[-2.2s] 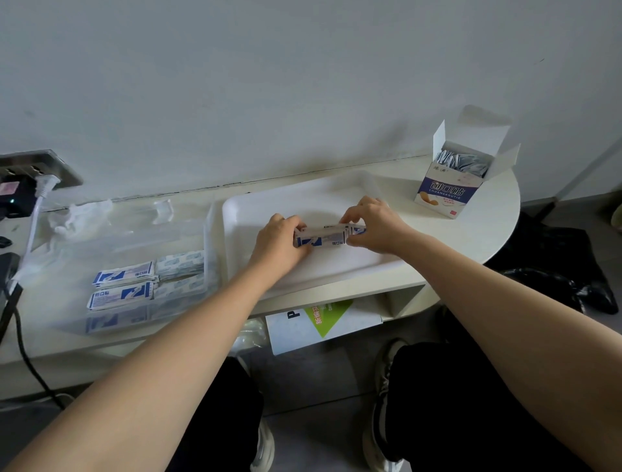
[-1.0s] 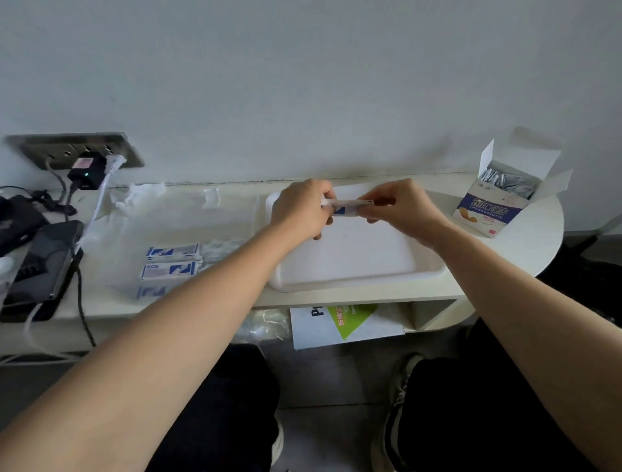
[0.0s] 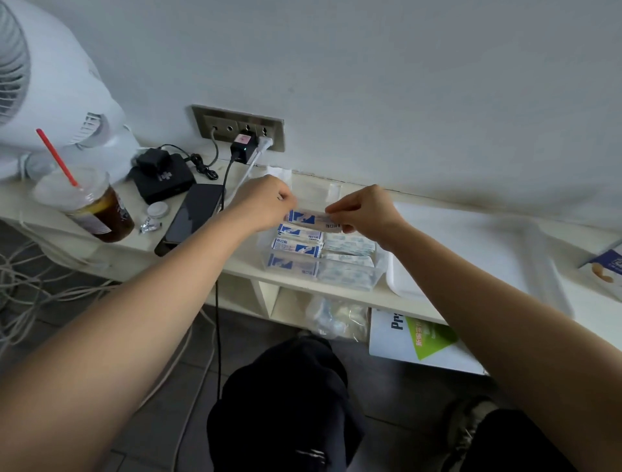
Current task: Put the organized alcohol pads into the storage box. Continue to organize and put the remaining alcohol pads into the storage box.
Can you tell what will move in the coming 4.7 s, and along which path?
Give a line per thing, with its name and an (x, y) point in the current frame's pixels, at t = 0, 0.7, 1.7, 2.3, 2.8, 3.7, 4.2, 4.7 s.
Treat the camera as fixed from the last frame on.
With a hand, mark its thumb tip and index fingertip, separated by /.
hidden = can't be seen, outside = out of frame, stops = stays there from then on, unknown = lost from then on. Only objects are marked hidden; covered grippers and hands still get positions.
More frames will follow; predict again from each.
stack of blue-and-white pads: (314, 221) (296, 233) (304, 233) stops
blue-and-white cardboard box: (607, 269) (607, 269) (607, 269) (542, 206) (437, 204) (415, 192) (437, 199) (451, 209)
left hand: (290, 196)/(286, 208) (262, 217)/(261, 224) (571, 235)/(562, 221) (570, 245)/(556, 186) (458, 231)/(462, 187) (436, 221)/(416, 183) (437, 225)/(445, 181) (451, 225)/(472, 187)
right hand: (331, 218)/(329, 212) (308, 242)/(307, 237) (610, 231)/(621, 213) outside (517, 200)/(517, 191) (544, 226)/(554, 227) (525, 229)/(519, 231) (502, 221)/(517, 228)

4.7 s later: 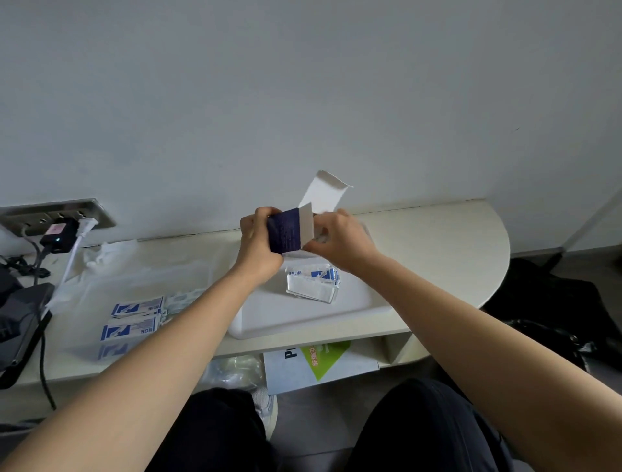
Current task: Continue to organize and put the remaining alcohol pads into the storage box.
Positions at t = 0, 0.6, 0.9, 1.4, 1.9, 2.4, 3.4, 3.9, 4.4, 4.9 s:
blue-and-white cardboard box: (292, 231) (290, 234) (290, 239) (271, 224) (304, 202) (307, 202) (414, 207) (442, 227) stops
left hand: (270, 253)/(277, 214) (269, 252)/(279, 215) (270, 255)/(279, 218) (256, 241)/(261, 201) (295, 217)/(288, 158) (307, 183)/(287, 171) (397, 210)/(404, 214) (298, 243)/(314, 239) (284, 262)/(293, 256) (285, 254)/(295, 247)
right hand: (302, 239)/(315, 242) (290, 245)/(297, 253) (298, 256)/(301, 255) (318, 255)/(317, 246) (324, 223)/(318, 222) (331, 220)/(329, 218) (418, 220)/(409, 202) (362, 228)/(358, 219) (313, 274)/(322, 256) (337, 239)/(336, 241)

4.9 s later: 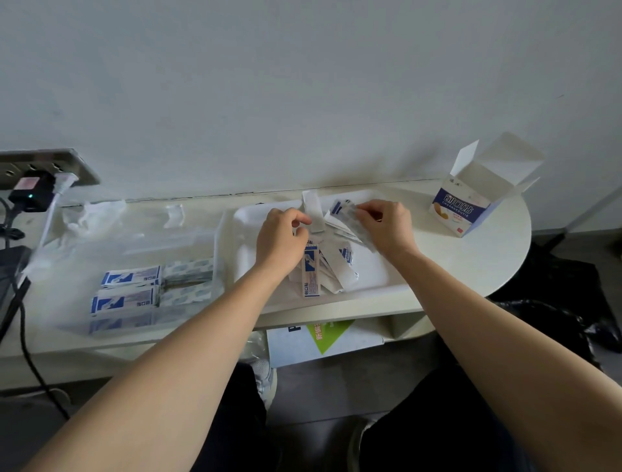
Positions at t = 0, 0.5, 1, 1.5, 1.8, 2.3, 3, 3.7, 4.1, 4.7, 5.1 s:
bunch of blue-and-white pads: (348, 218) (314, 213) (308, 219) (304, 219) (298, 222) (275, 215) (262, 241) stops
stack of pale patterned pads: hidden (331, 236) (329, 227) (334, 220) (335, 222) (340, 217) (330, 217) (327, 213) (342, 223) (373, 247) (373, 243)
blue-and-white wrapped pad: hidden hidden hidden hidden hidden hidden hidden (294, 214) (288, 224) (278, 239) (278, 239)
left hand: (298, 224)/(308, 217) (321, 219)/(329, 207) (316, 232)/(323, 217) (319, 224)/(319, 215) (311, 228)/(311, 220) (281, 220)/(288, 220) (322, 216)/(332, 221) (283, 212)/(284, 212) (298, 220)/(293, 196) (353, 241)/(362, 232) (356, 234)/(365, 234)
right hand: (356, 209)/(354, 212) (328, 217)/(332, 214) (326, 226)/(334, 223) (333, 215)/(335, 225) (334, 218)/(332, 220) (339, 213)/(337, 216) (332, 229)/(327, 231) (327, 220)/(323, 224) (350, 230)/(347, 239) (379, 257)/(378, 242) (378, 249)/(382, 247)

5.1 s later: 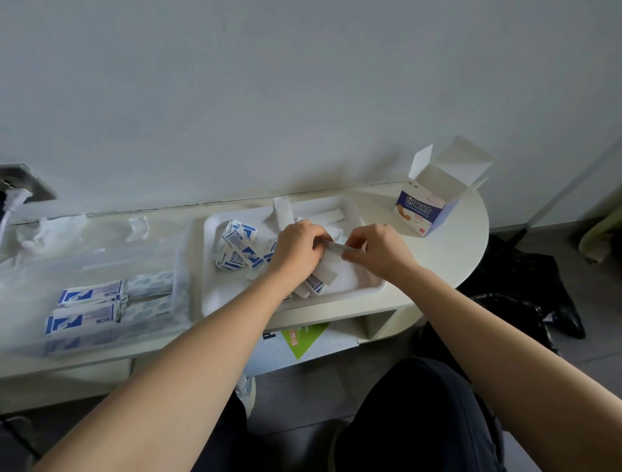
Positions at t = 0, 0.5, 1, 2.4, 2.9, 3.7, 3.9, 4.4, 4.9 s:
stack of pale patterned pads: (339, 247) (245, 214) (144, 246) (175, 280) (168, 282) (150, 282) stops
few blue-and-white pads: hidden (310, 264) (310, 264) (310, 264) (310, 260) (310, 253) (312, 248) (302, 246) (300, 252)
left hand: (321, 239)/(330, 238) (206, 207)/(227, 206) (128, 248)/(136, 241) (165, 317)/(159, 292) (163, 299)/(161, 278) (274, 265)/(270, 239) (288, 245)/(282, 222) (295, 239)/(300, 239) (286, 245)/(293, 247)
right hand: (344, 253)/(348, 251) (258, 217)/(258, 214) (162, 242)/(155, 236) (171, 259)/(166, 251) (180, 256)/(175, 245) (310, 265)/(317, 249) (310, 260)/(318, 247) (317, 251)/(326, 247) (316, 246)/(324, 242)

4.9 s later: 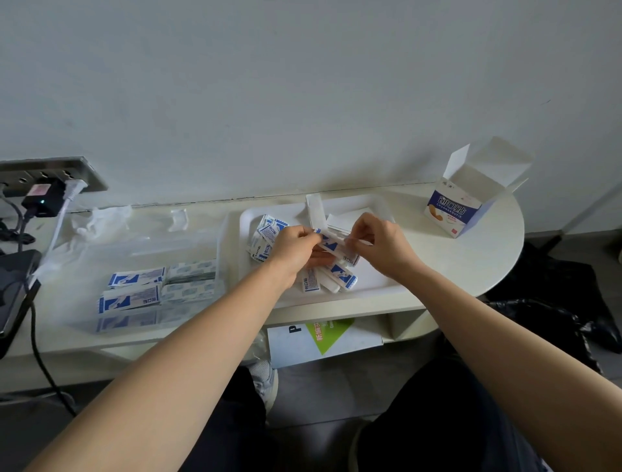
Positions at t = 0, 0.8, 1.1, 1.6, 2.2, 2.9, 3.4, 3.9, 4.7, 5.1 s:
few blue-and-white pads: (336, 245) (338, 265) stops
white-backed blue wrapped pad: (316, 210) (315, 203) (311, 207) (327, 226) (321, 240) (323, 257) stops
pale patterned wrapped pads: hidden (308, 226) (296, 232) (308, 236) (305, 226) (302, 215) (309, 217) (313, 221) (326, 225) (333, 228)
white-backed pale pads: (348, 222) (348, 222) (348, 222) (348, 222) (348, 222) (348, 222) (344, 224) (361, 237) (352, 210) (352, 205)
left hand: (319, 240)/(326, 242) (304, 234)/(303, 230) (302, 237)/(295, 226) (301, 240)/(308, 225) (315, 234)/(316, 234) (290, 226)/(295, 212) (296, 226)/(302, 215) (302, 228)/(306, 217) (333, 216)/(337, 220) (338, 228)/(331, 229)
right hand: (348, 242)/(356, 238) (319, 206)/(330, 221) (311, 218)/(316, 218) (330, 224)/(329, 219) (334, 235)/(325, 234) (349, 229)/(350, 213) (345, 235)/(349, 215) (346, 244)/(355, 226) (346, 215)/(348, 213) (338, 217)/(338, 217)

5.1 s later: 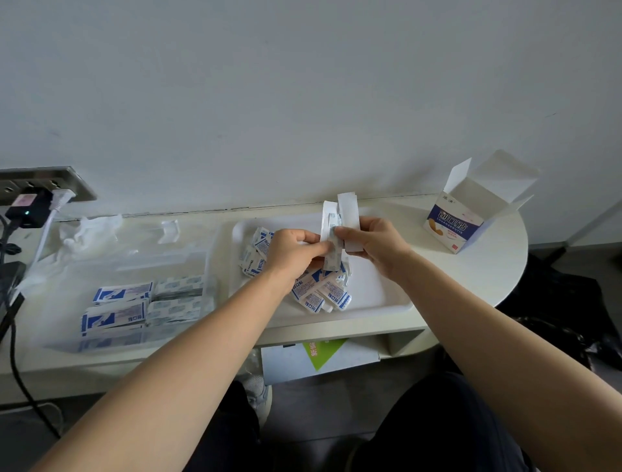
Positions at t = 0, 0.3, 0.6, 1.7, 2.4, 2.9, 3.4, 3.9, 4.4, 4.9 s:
pale patterned wrapped pads: (328, 243) (330, 233) (310, 223) (321, 226) (315, 228) (326, 224) (334, 228) (340, 244) (339, 242) (335, 231)
white-backed pale pads: (348, 222) (353, 221) (367, 219) (352, 206) (343, 219) (331, 228) (335, 228) (340, 244) (339, 241) (335, 231)
left hand: (333, 244)/(326, 245) (322, 240)/(324, 240) (306, 230)/(315, 227) (328, 226)/(332, 228) (324, 233)/(306, 218) (320, 233)/(330, 229) (325, 233)/(319, 206) (321, 244)/(322, 234) (322, 241)/(326, 229) (319, 222)/(321, 220)
right hand: (334, 232)/(334, 231) (341, 227)/(344, 229) (357, 218)/(356, 222) (341, 215)/(333, 219) (344, 222)/(345, 226) (337, 226)/(333, 232) (349, 226)/(350, 226) (360, 249)/(360, 240) (355, 245)/(352, 242) (351, 230)/(350, 228)

